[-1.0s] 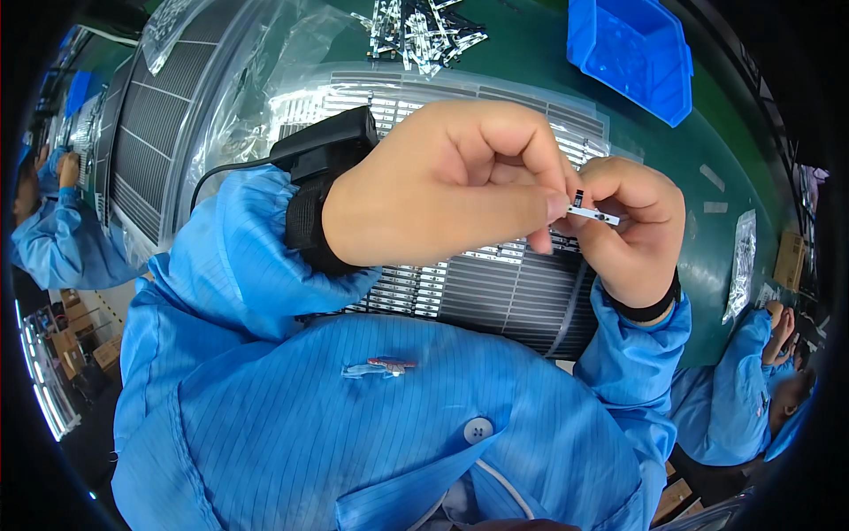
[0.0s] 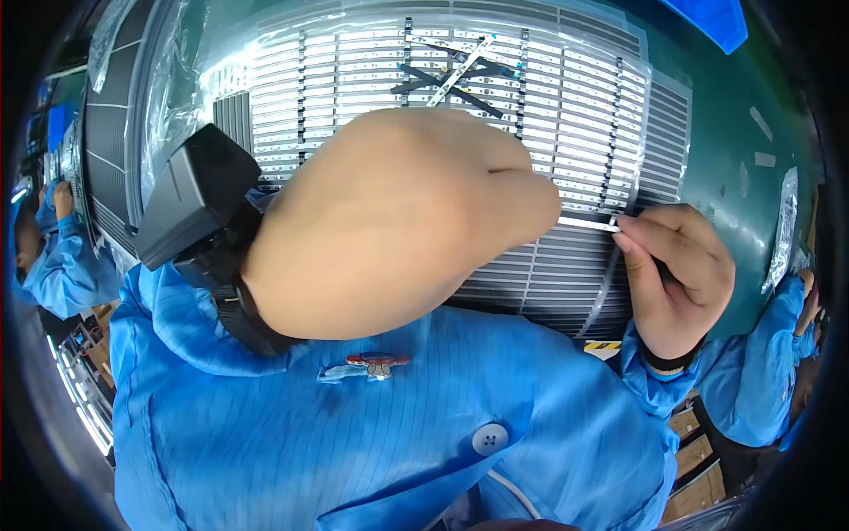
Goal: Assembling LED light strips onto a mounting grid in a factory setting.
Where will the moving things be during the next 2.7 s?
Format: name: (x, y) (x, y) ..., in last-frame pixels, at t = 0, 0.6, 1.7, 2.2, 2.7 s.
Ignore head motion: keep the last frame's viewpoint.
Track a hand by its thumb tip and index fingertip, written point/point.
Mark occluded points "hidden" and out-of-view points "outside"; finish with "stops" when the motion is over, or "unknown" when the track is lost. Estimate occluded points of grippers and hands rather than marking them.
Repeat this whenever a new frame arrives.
white LED light strip: (581, 223) (575, 204) (580, 196) (593, 194) (601, 204)
left hand: (494, 230)/(504, 217) (488, 235)/(508, 212) (538, 220)/(517, 201) (513, 214)/(567, 191) (515, 212)/(580, 196)
right hand: (619, 235)/(622, 216) (622, 220)/(621, 197) (630, 218)/(625, 193) (629, 216)/(633, 189) (639, 241)/(630, 207)

